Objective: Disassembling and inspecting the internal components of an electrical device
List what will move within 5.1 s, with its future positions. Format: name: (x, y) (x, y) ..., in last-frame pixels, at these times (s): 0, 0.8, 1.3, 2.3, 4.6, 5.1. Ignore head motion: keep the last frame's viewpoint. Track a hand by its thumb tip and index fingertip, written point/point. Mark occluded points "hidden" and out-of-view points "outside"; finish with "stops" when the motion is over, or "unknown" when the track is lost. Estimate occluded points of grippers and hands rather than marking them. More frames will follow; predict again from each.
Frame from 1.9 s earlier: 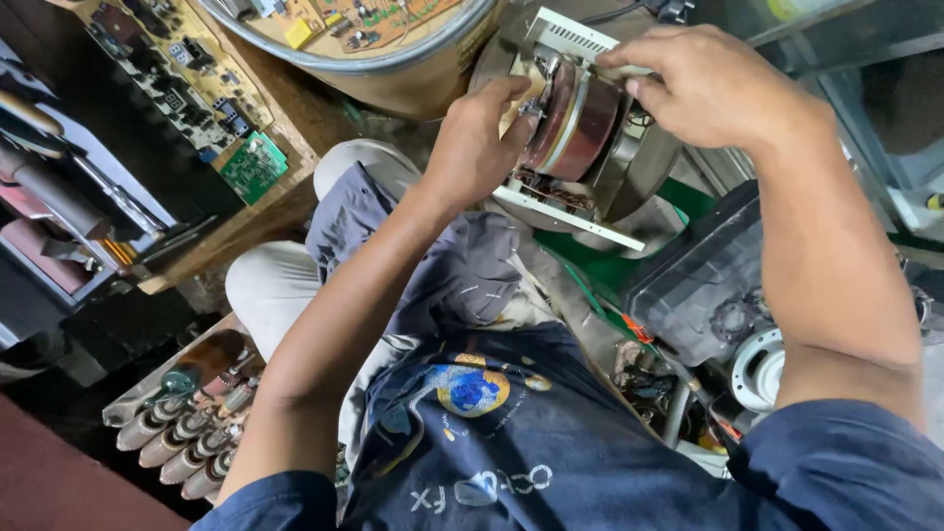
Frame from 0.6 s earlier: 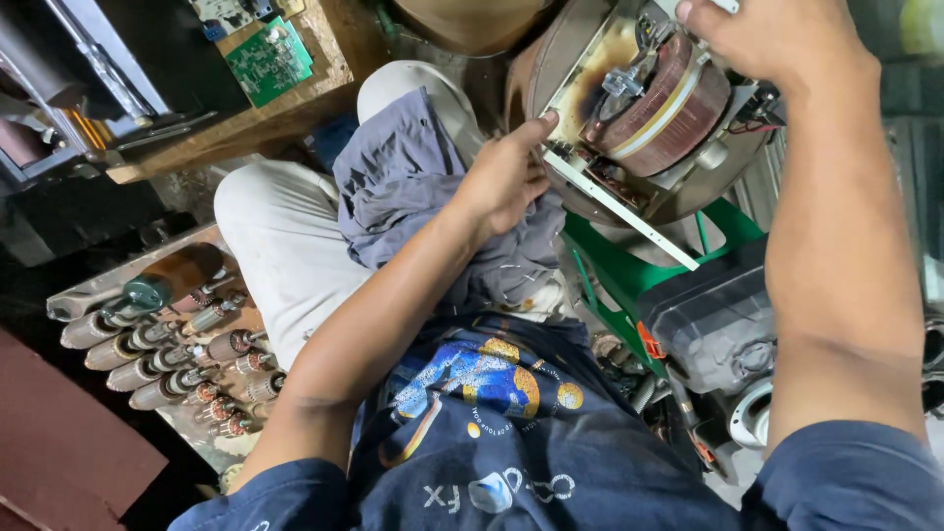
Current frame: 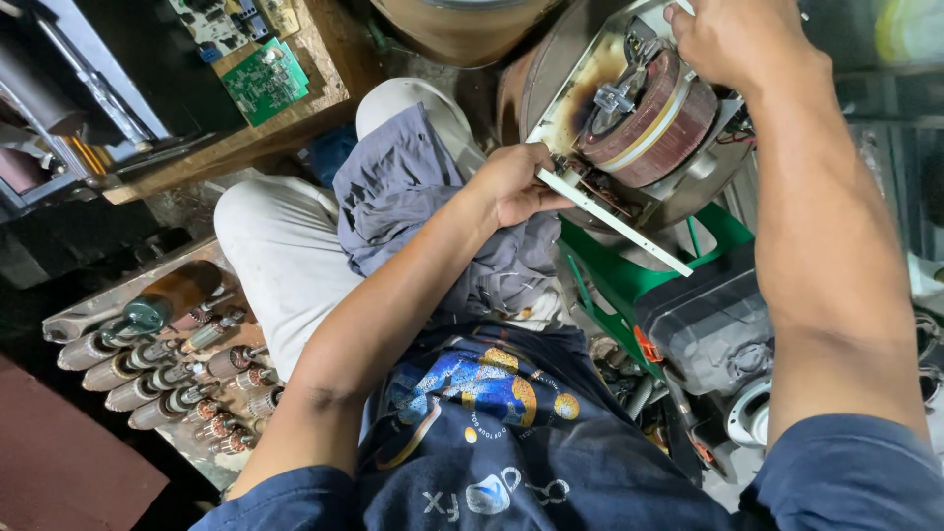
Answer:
open white metal device with toroidal copper coil: (645, 118) (653, 118) (662, 128) (711, 91) hidden (697, 101)
left hand: (548, 165)/(563, 161) (574, 173)/(588, 169) (588, 199)/(572, 208) (602, 157)/(560, 82) unknown
right hand: (679, 13)/outside (721, 20)/(730, 0) (762, 26)/(778, 27) (858, 72)/(863, 56) (750, 180)/(749, 192) (636, 199)/(604, 186)

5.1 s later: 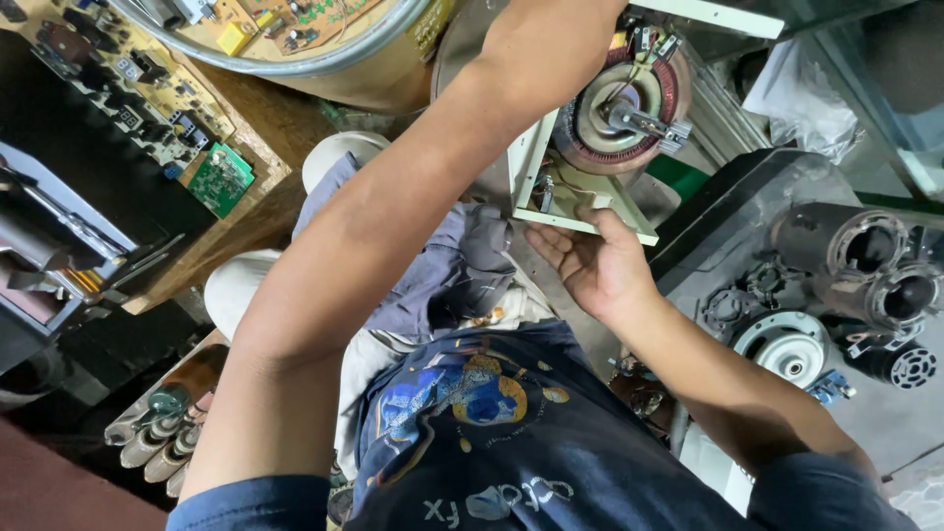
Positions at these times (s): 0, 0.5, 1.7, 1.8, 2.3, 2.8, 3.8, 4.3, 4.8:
open white metal device with toroidal copper coil: (622, 109) (608, 132) (571, 150) (570, 152) (541, 136) (585, 113) (638, 111) (638, 106) (629, 116)
left hand: (611, 23)/(614, 8) (573, 85)/(562, 51) (487, 224)/(467, 208) (485, 228)/(462, 217) (451, 162)/(420, 100) (490, 136)/(457, 73) (549, 78)/(544, 45) (563, 159)/(569, 134) (559, 174)/(560, 144)
right hand: (592, 209)/(564, 202) (626, 236)/(607, 220) (683, 173)/(669, 168) (678, 173)/(676, 174) (660, 127)/(657, 115) (715, 112)/(714, 105) (719, 143)/(736, 162) (712, 137)/(734, 131) (647, 169)/(619, 140)

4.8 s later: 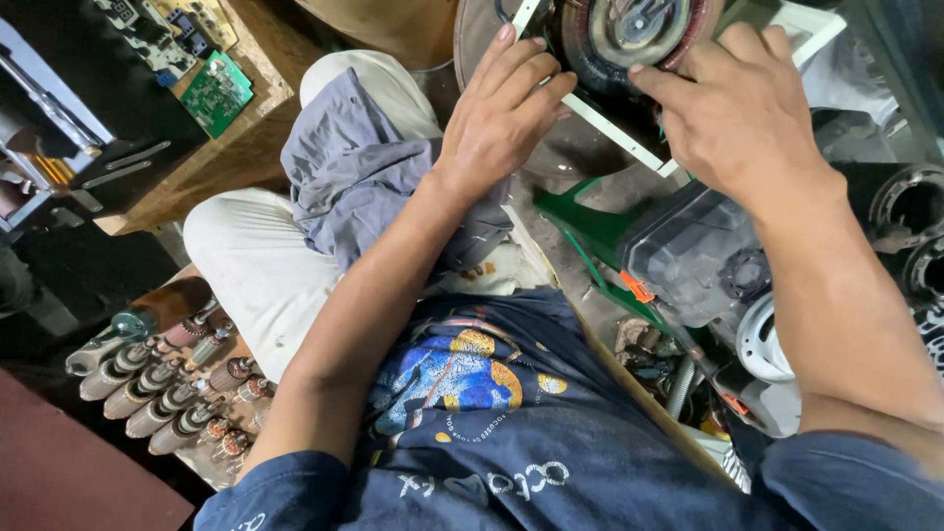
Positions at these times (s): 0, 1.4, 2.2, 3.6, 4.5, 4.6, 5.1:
left hand: (569, 110)/(571, 74) (562, 123)/(567, 90) (576, 90)/(603, 52) (565, 92)/(571, 71) (584, 92)/(590, 69) stops
right hand: (665, 105)/(636, 71) (610, 140)/(635, 84) (633, 154)/(642, 76) (637, 155)/(637, 85) (631, 156)/(646, 101) (633, 156)/(644, 97) (633, 159)/(644, 112)

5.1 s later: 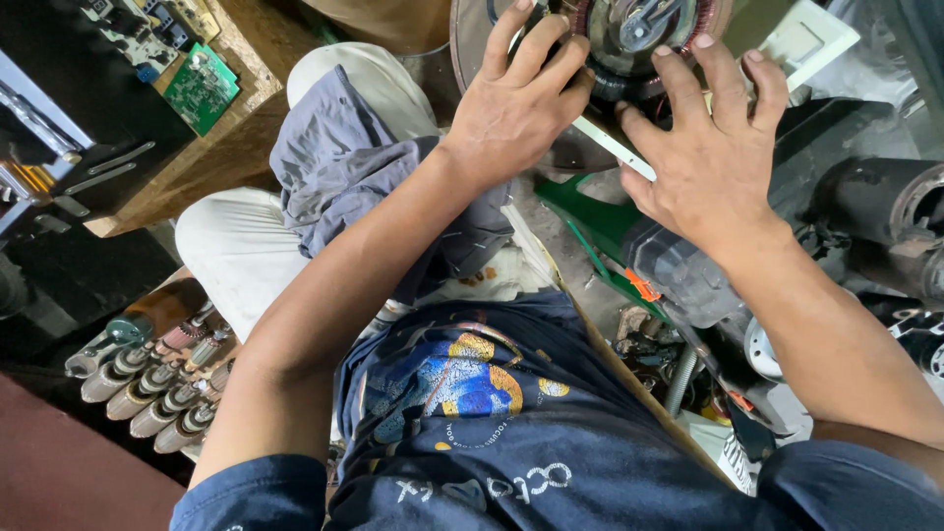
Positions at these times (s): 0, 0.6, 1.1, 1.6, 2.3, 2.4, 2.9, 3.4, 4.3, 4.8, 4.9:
left hand: (576, 89)/(581, 68) (566, 109)/(577, 67) (568, 96)/(578, 57) (564, 101)/(568, 74) (546, 90)/(553, 59) stops
right hand: (626, 157)/(636, 109) (631, 150)/(634, 94) (626, 156)/(635, 114) (627, 156)/(642, 102) (615, 159)/(636, 85) (611, 175)/(626, 90) (608, 166)/(638, 97) (621, 168)/(648, 100) (614, 174)/(629, 89) (592, 166)/(616, 93) (588, 163)/(606, 83)

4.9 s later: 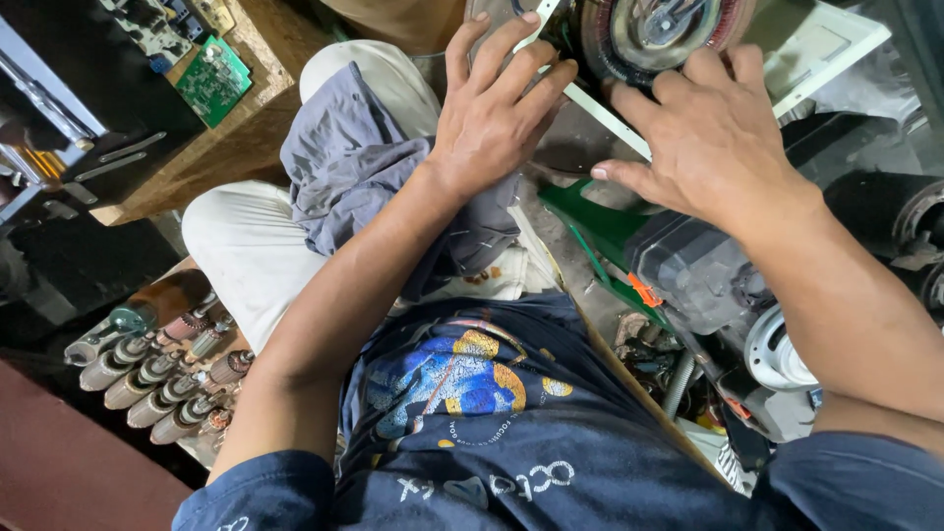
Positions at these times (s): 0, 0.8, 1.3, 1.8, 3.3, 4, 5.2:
open white metal device with toroidal copper coil: (674, 35) (675, 28) (678, 33) (670, 36) (644, 48) (594, 52) (552, 71)
left hand: (561, 90)/(571, 60) (558, 93)/(570, 59) (559, 94)/(570, 61) (543, 54)/outside unknown
right hand: (602, 164)/(623, 84) (620, 163)/(656, 90) (673, 122)/(715, 77) (894, 7)/(815, 2) (778, 109)/(740, 121) (698, 150)/(671, 133) (615, 123)/outside

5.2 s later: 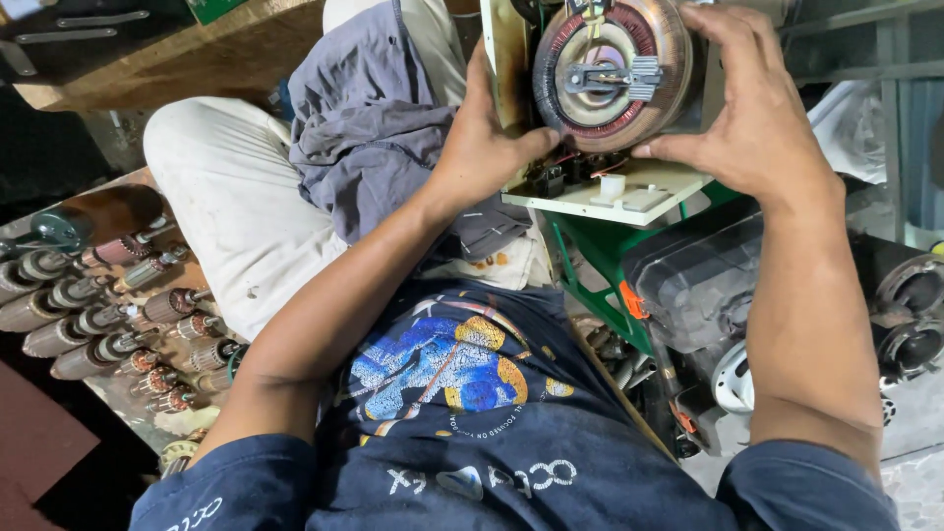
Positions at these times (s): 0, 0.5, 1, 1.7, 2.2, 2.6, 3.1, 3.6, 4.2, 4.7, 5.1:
open white metal device with toroidal copper coil: (608, 86) (606, 87) (633, 85) (670, 83) (642, 84) (581, 88) (592, 89) (613, 89) (615, 82) stops
left hand: (544, 138)/(498, 34) (572, 157)/(470, 50) (583, 140)/(516, 8) (567, 127)/(555, 26) (574, 226)/(548, 147) (538, 215)/(520, 189) (524, 134)/(519, 104) (543, 138)/(543, 77) (553, 152)/(556, 99) (559, 144)/(565, 71) (555, 159)/(554, 98)
right hand: (650, 153)/(689, 15) (672, 135)/(703, 24) (669, 156)/(724, 43) (668, 169)/outside (650, 157)/outside (602, 156)/outside (612, 162)/(642, 6) (662, 165)/(694, 45) (655, 159)/(687, 49) (658, 156)/(685, 52) (676, 150)/(688, 61)

